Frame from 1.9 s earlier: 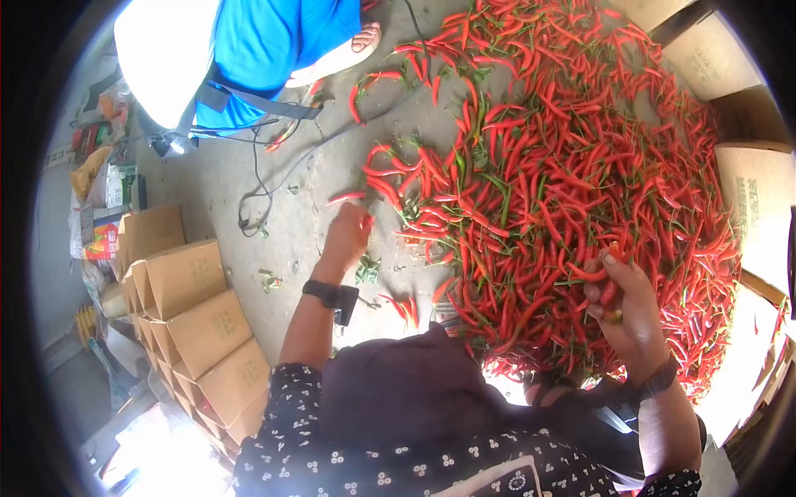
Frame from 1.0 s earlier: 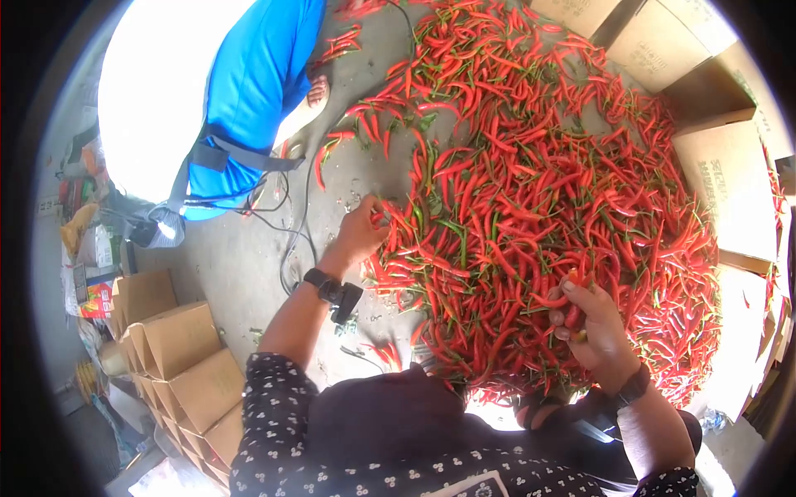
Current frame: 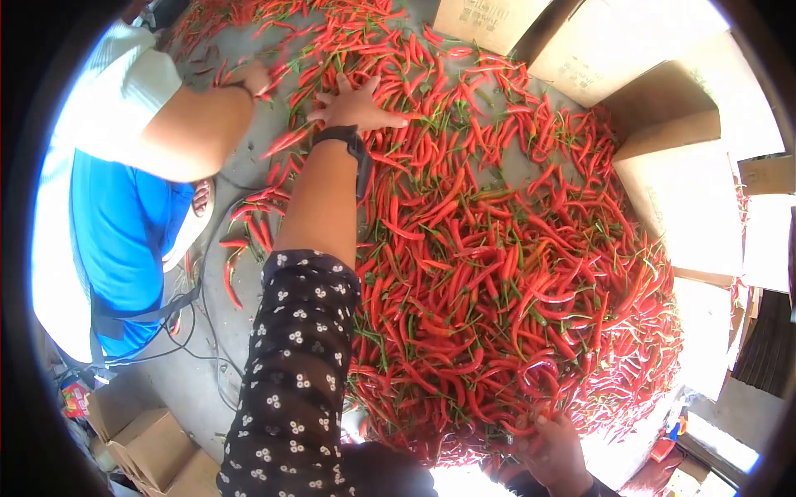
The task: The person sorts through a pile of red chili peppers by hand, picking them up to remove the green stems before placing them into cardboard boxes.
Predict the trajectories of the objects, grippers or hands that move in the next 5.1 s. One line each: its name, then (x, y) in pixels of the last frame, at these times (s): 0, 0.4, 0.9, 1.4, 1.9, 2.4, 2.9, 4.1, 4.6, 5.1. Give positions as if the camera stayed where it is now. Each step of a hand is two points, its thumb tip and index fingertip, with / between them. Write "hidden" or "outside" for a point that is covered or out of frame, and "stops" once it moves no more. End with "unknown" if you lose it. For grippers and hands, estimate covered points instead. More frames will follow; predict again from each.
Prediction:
bunch of red chili peppers: (532, 420) (525, 427) (535, 441) (517, 450) (473, 451) (485, 441) (486, 442) (493, 434) (498, 435) (490, 438)
handful of red chili peppers: (371, 134) (375, 199) hidden hidden hidden hidden hidden hidden hidden hidden
orange-red chili pepper: hidden hidden hidden (370, 292) (456, 436) hidden hidden hidden hidden hidden
left hand: (400, 126)/(372, 76) (358, 239)/(361, 211) (431, 174)/(448, 165) (352, 267)/(366, 279) (456, 441)/(461, 435) (353, 305)/(345, 282) (376, 330)/(394, 302) outside (418, 413)/(418, 408) (435, 417)/(440, 400)
right hand: (540, 414)/(532, 420) (534, 419)/(527, 418) (536, 436)/(526, 437) (516, 443)/(507, 446) (459, 449)/(458, 443) (473, 437)/(474, 436) (476, 433)/(475, 439) (484, 433)/(480, 434) (494, 426)/(485, 434) (485, 432)/(478, 440)

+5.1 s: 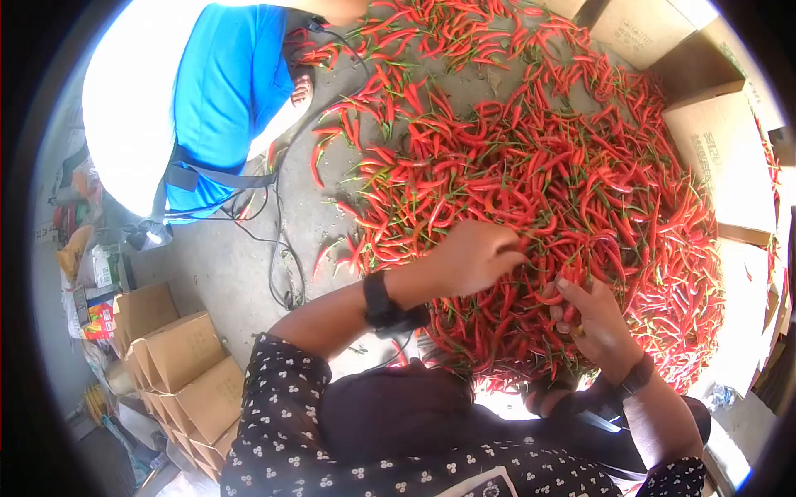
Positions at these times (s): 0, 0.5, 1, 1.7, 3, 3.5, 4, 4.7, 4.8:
left hand: (514, 263)/(519, 248) (510, 190)/(524, 128) (450, 232)/(469, 179) (358, 242)/(355, 221) (517, 178)/(515, 171) (557, 302)/(564, 289) (404, 224)/(400, 218) (331, 284)/(319, 257) (326, 279)/(319, 271)
right hand: (562, 279)/(554, 291) (564, 285)/(561, 285) (564, 281)/(565, 283) (559, 276)/(556, 282) (569, 285)/(567, 289) (564, 283)/(562, 277) (566, 281)/(566, 278) (564, 275)/(564, 272) (564, 275)/(564, 271)

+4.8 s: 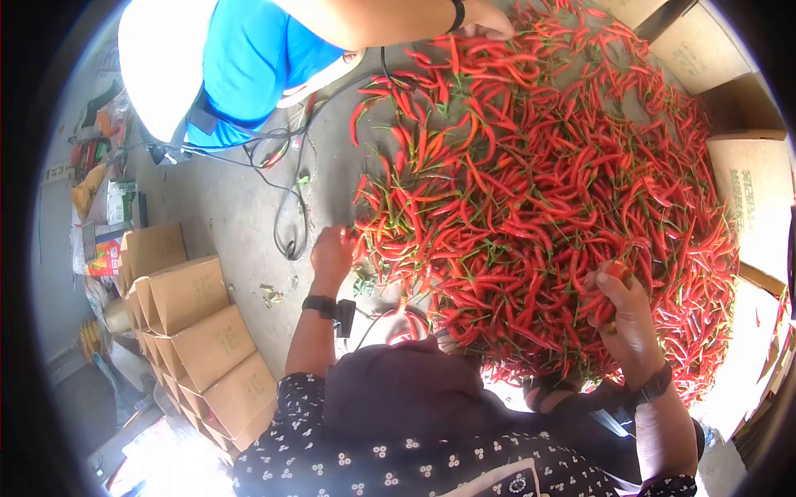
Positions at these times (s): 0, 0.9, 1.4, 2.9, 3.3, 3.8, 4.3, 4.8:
bunch of red chili peppers: (607, 286) (609, 290) (658, 292) (626, 288) (638, 294) (635, 293) (634, 318) (623, 330)
handful of red chili peppers: hidden (440, 220) (589, 235) hidden hidden hidden hidden hidden
handful of red chili peppers: hidden hidden hidden hidden hidden hidden (510, 86) (678, 246)
left hand: (349, 238)/(343, 229) (450, 254)/(464, 208) (580, 302)/(616, 244) (490, 104)/(484, 70) (506, 48)/(486, 10) (511, 135)/(548, 89) (507, 111)/(523, 90) (656, 163)/(666, 125)
right hand: (603, 272)/(602, 270) (604, 278)/(603, 273) (661, 276)/(655, 270) (623, 277)/(622, 274) (634, 289)/(633, 285) (633, 288)/(634, 286) (633, 309)/(632, 305) (617, 325)/(618, 320)

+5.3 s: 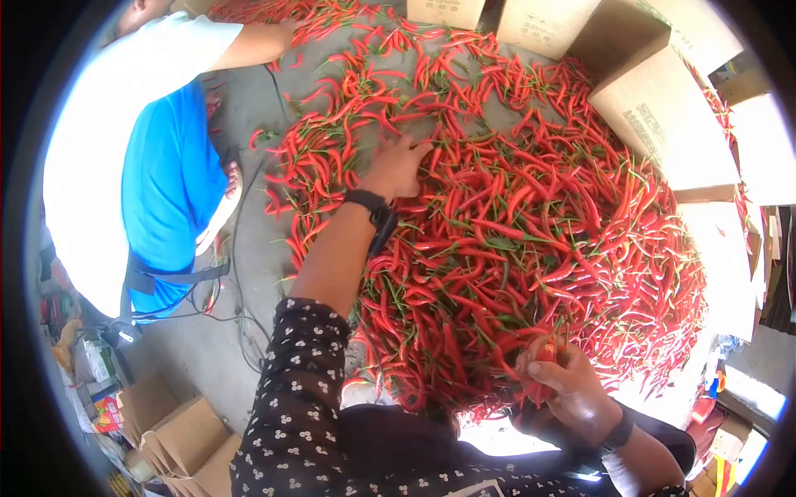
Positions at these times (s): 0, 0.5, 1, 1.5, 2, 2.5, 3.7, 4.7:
bunch of red chili peppers: (541, 368) (534, 381) (522, 381) (523, 374) (528, 363) (515, 354) (512, 339) (511, 340)
handful of red chili peppers: (408, 155) (399, 203) (418, 248) (439, 266) hidden hidden hidden hidden
left hand: (411, 187)/(429, 145) (392, 213)/(399, 172) (401, 256)/(422, 208) (421, 250)/(447, 224) (337, 225)/(342, 214) (365, 251)/(350, 241) (342, 240)/(331, 228) (322, 218)/(308, 218)
right hand: (530, 366)/(536, 358) (521, 378)/(527, 372) (507, 380)/(512, 371) (510, 373)/(511, 364) (515, 359)/(517, 349) (501, 349)/(504, 342) (506, 328)/(507, 317) (506, 329)/(508, 319)

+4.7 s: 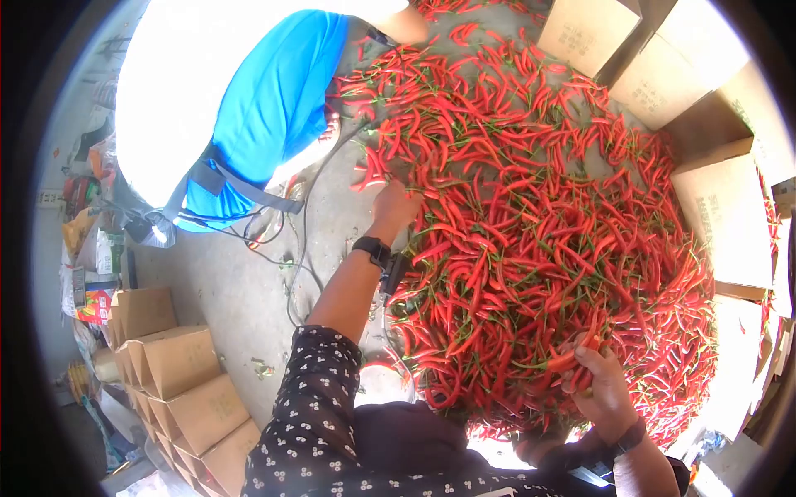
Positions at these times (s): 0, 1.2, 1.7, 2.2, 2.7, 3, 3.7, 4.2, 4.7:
bunch of red chili peppers: (577, 360) (583, 337) (586, 356) (586, 379) (592, 381) (590, 380) (595, 378) (591, 370) (586, 371)
large handful of red chili peppers: hidden hidden hidden (500, 173) (464, 164) (485, 256) (465, 266) hidden hidden
left hand: (417, 198)/(401, 194) (488, 178)/(477, 133) (503, 196)/(504, 145) (501, 199)/(510, 161) (465, 197)/(469, 163) (475, 247)/(493, 233) (463, 248)/(484, 253) (418, 237)/(421, 230) (435, 263)/(431, 256)
right hand: (578, 350)/(579, 342) (582, 332)/(583, 329) (588, 351)/(586, 344) (590, 372)/(584, 364) (592, 376)/(587, 366) (588, 372)/(586, 364) (593, 374)/(585, 362) (590, 367)/(584, 355) (587, 364)/(581, 356)

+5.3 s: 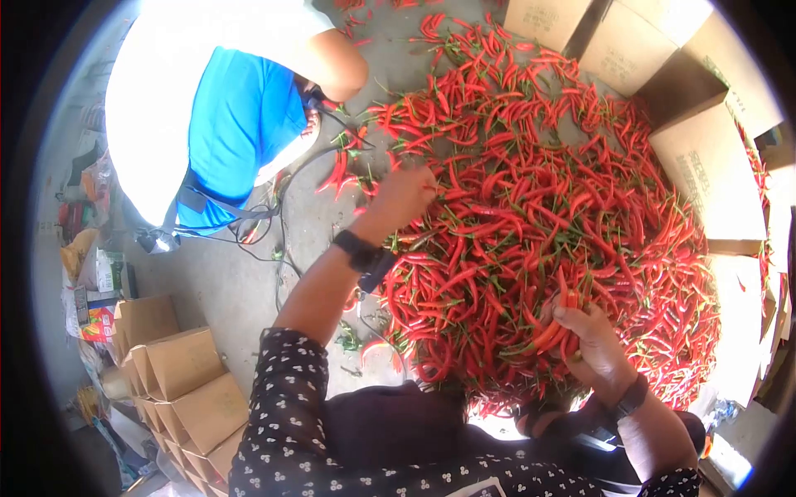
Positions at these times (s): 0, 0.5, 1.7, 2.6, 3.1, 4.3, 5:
bunch of red chili peppers: (558, 323) (563, 316) (587, 309) (577, 328) (565, 316) (589, 292) (565, 264)
handful of red chili peppers: hidden hidden (504, 96) (476, 142) (457, 253) hidden hidden
left hand: (434, 191)/(427, 186) (413, 188)/(415, 182) (532, 124)/(516, 79) (471, 167)/(473, 132) (443, 270)/(450, 265) (430, 69)/(431, 68) (424, 158)/(425, 157)
right hand: (558, 310)/(555, 302) (564, 298)/(555, 298) (592, 298)/(587, 296) (578, 320)/(572, 319) (566, 301)/(558, 293) (599, 282)/(587, 293) (568, 257)/(557, 253)

